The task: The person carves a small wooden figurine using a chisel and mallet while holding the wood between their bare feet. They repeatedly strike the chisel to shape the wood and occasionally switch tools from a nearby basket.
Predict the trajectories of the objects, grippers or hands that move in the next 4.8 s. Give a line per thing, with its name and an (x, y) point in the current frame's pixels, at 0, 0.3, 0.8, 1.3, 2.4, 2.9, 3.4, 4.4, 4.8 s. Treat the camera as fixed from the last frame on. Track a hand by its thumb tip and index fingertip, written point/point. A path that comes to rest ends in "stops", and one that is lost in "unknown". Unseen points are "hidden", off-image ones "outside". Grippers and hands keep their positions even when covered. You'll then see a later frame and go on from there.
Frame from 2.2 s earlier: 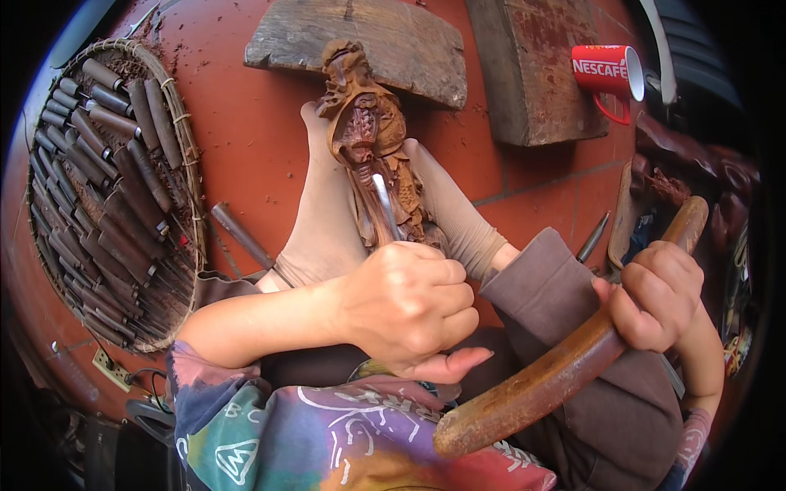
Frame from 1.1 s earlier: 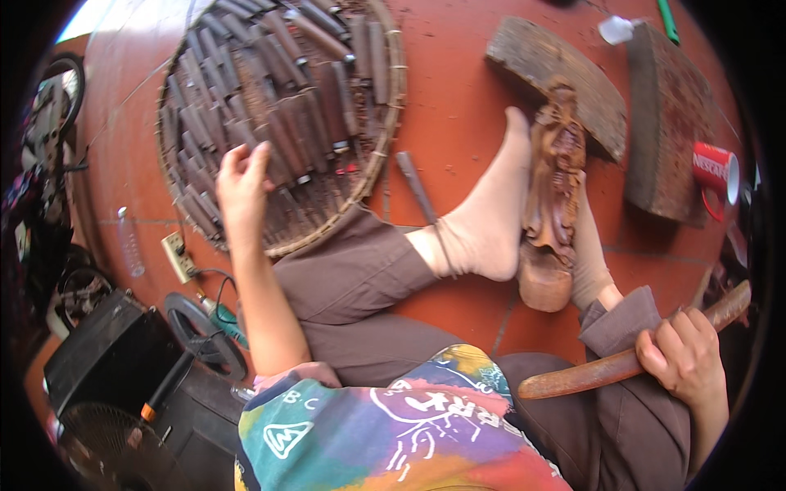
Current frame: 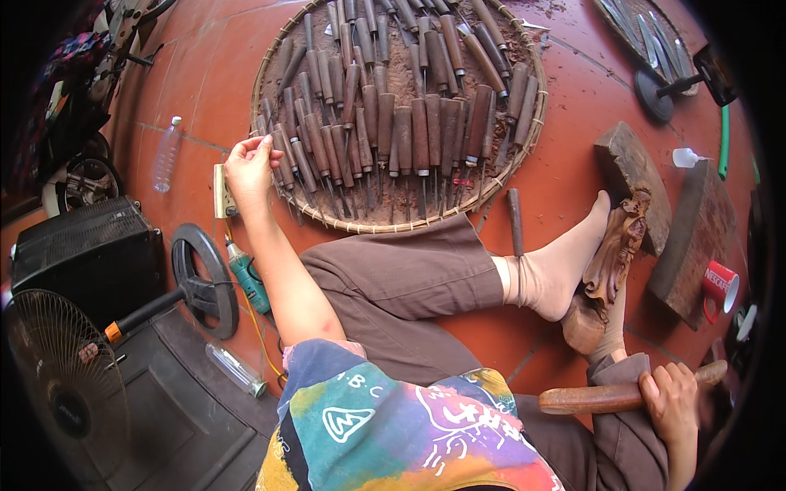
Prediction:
long wooden mallet stick: (634, 395) (635, 393) (637, 390) (637, 391) (640, 401) (647, 430) (641, 425) (656, 413) (656, 417)
narrow chisel with dark wooden handle: (517, 242) (517, 242) (517, 242) (517, 242) (524, 228) (587, 344) (595, 320) (604, 312) (604, 309)
left hand: (269, 134)/(265, 137) (261, 142)/(260, 144) (300, 154)/(302, 155) (241, 159)/(242, 159) (519, 230)/(506, 220) (588, 417)/(602, 395) (596, 396)/(592, 365) (608, 383)/(602, 361) (607, 381)/(601, 359)
right hand: (646, 388)/(650, 382) (648, 386)/(650, 378) (651, 383)/(653, 375) (646, 385)/(651, 373) (646, 399)/(647, 385) (653, 405)/(657, 410) (657, 402)/(654, 403) (676, 385)/(677, 387) (675, 390)/(675, 392)

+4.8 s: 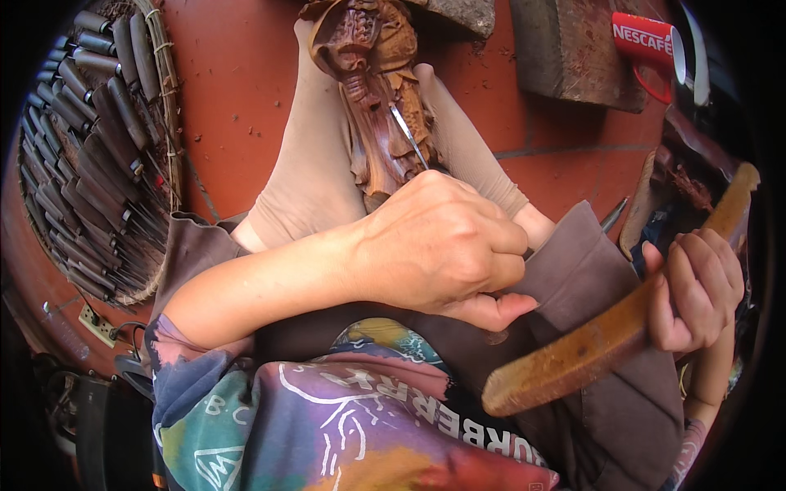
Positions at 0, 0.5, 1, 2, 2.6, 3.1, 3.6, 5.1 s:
long wooden mallet stick: (639, 317) (642, 325) (621, 323) (627, 335) (615, 323) (615, 327) (614, 334) (631, 292)
narrow chisel with dark wooden handle: (436, 184) (435, 180) (423, 189) (462, 195) (434, 192) (407, 187) (447, 195) (433, 203)
left hand: (511, 295)/(474, 275) (507, 311)/(461, 284) (486, 313)/(434, 283) (548, 294)/(503, 277) (504, 299)/(456, 282) (459, 313)/(410, 298) (523, 280)/(491, 272) (505, 276)/(464, 268)
right hand: (661, 249)/(661, 274) (670, 254)/(671, 278) (659, 245)/(658, 287) (647, 272)/(662, 280) (635, 298)/(646, 280) (637, 291)/(643, 282) (637, 295)/(641, 290) (651, 227)/(653, 260)

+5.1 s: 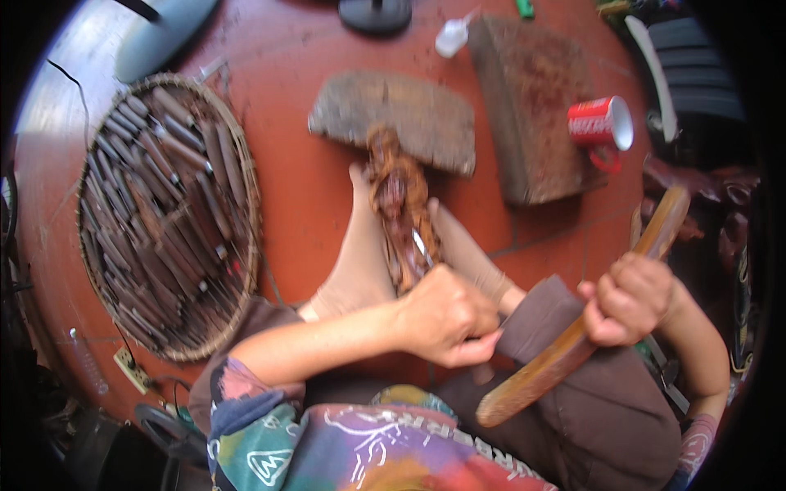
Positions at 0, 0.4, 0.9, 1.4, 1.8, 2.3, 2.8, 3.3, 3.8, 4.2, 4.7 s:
long wooden mallet stick: (587, 327) (588, 338) (594, 337) (577, 351) (578, 346) (589, 339) (583, 335) (586, 340) (595, 355) (587, 357) (590, 363)
narrow chisel with dark wooden handle: (445, 292) (443, 298) (484, 378) (447, 298) (444, 292) (447, 287) (441, 285) (441, 281) (443, 284) (437, 279) (433, 281)
left hand: (493, 333)/(465, 330) (477, 338)/(451, 331) (508, 454)/(494, 440) (496, 353)/(465, 346) (498, 344)/(468, 338) (503, 338)/(471, 334) (500, 336)/(468, 331) (500, 331)/(466, 328) (497, 329)/(462, 326) (486, 327)/(446, 324) (478, 326)/(444, 322)
right hand: (597, 278)/(597, 300) (578, 304)/(585, 317) (570, 334)/(569, 340) (570, 341)/(569, 342) (576, 316)/(571, 336) (603, 298)/(597, 319) (601, 294)/(598, 312) (602, 296)/(605, 304) (604, 297)/(610, 301) (603, 296)/(605, 305) (598, 304)/(602, 310)

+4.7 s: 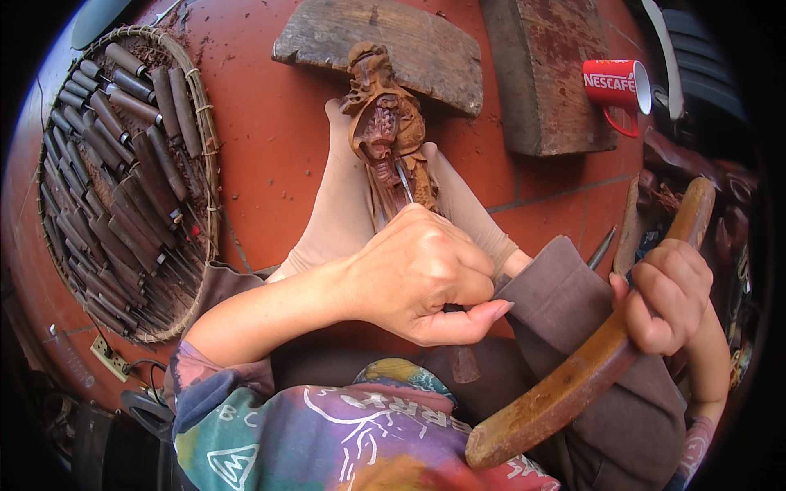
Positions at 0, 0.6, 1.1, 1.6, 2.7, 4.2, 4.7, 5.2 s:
long wooden mallet stick: (610, 347) (602, 353) (596, 347) (599, 350) (610, 339) (603, 336) (597, 341) (593, 331)
narrow chisel with dark wooden handle: (427, 245) (438, 262) (432, 251) (430, 247) (437, 245) (436, 248) (432, 248) (417, 251)
left hand: (485, 302)/(443, 297) (500, 344)/(452, 334) (490, 325)/(449, 315) (493, 319)/(442, 311) (505, 295)/(451, 295) (505, 327)/(449, 316) (498, 316)/(454, 306) (481, 313)/(438, 300)
right hand: (619, 279)/(628, 289) (614, 282)/(627, 298) (609, 283)/(617, 304) (619, 278)/(622, 300) (622, 279)/(635, 275) (617, 274)/(628, 266) (615, 287)/(623, 281) (615, 270)/(627, 280)

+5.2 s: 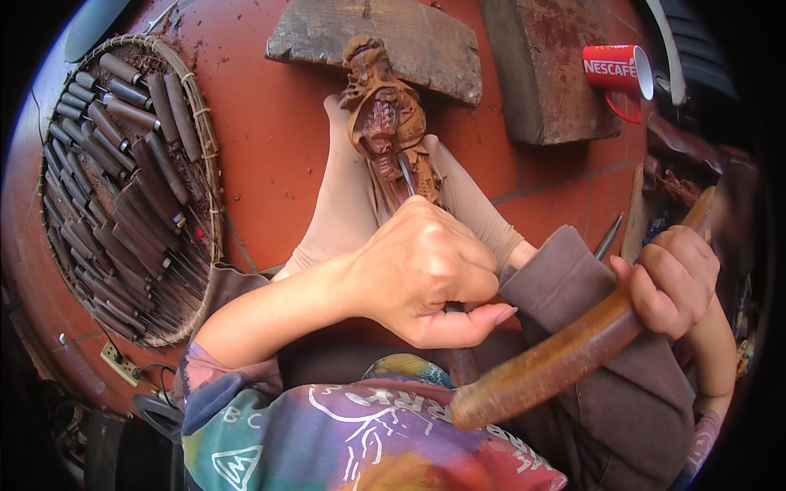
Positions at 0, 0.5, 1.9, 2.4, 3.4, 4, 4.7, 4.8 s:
long wooden mallet stick: (604, 331) (614, 342) (567, 283) (584, 306) (575, 303) stops
narrow chisel with dark wooden handle: (427, 245) (435, 250) (451, 350) (445, 286) (260, 207) (332, 116) (374, 144) (379, 142)
left hand: (491, 310)/(448, 296) (490, 304)/(436, 291) (471, 439)/(447, 367) (464, 410)/(441, 345) (99, 125)/(252, 291) outside/(298, 169) outside/(358, 191) outside/(359, 188)
right hand: (628, 269)/(641, 280) (629, 269)/(644, 273) (570, 295)/(570, 288) (584, 296)/(588, 292) (587, 297)/(586, 286) (590, 294)/(591, 278) stops

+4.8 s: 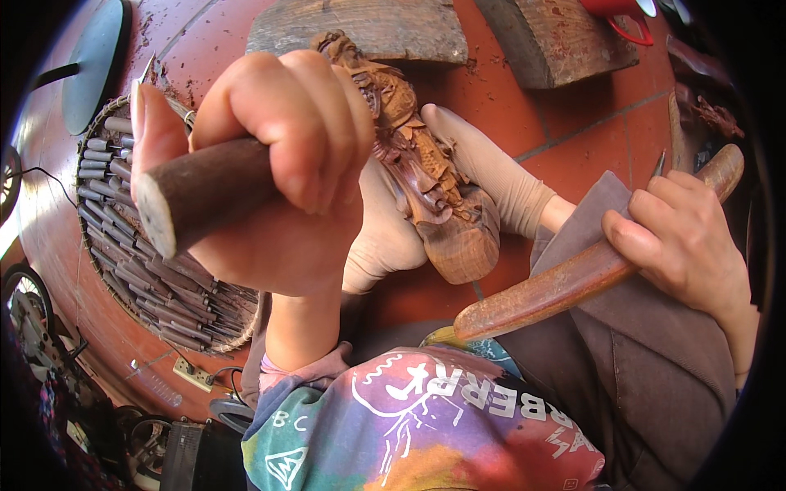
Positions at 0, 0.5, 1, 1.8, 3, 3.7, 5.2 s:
long wooden mallet stick: (608, 263) (610, 261) (597, 256) (372, 4) (568, 17) (533, 35) (664, 293)
narrow chisel with dark wooden handle: (270, 166) (266, 158) (261, 130) (305, 130) (260, 144) (270, 180) (455, 269)
left hand: (130, 99)/(275, 211) (139, 89)/(263, 206) (154, 77)/(257, 172) (165, 64)/(295, 180) (123, 105)/(253, 178) (149, 128)/(268, 221) (518, 377)/(493, 336)
right hand: (629, 244)/(628, 225) (630, 242)/(629, 222) (630, 241)/(629, 209) (616, 130)/(599, 66) (574, 81)/outside (590, 80)/outside (690, 262)/(692, 223)

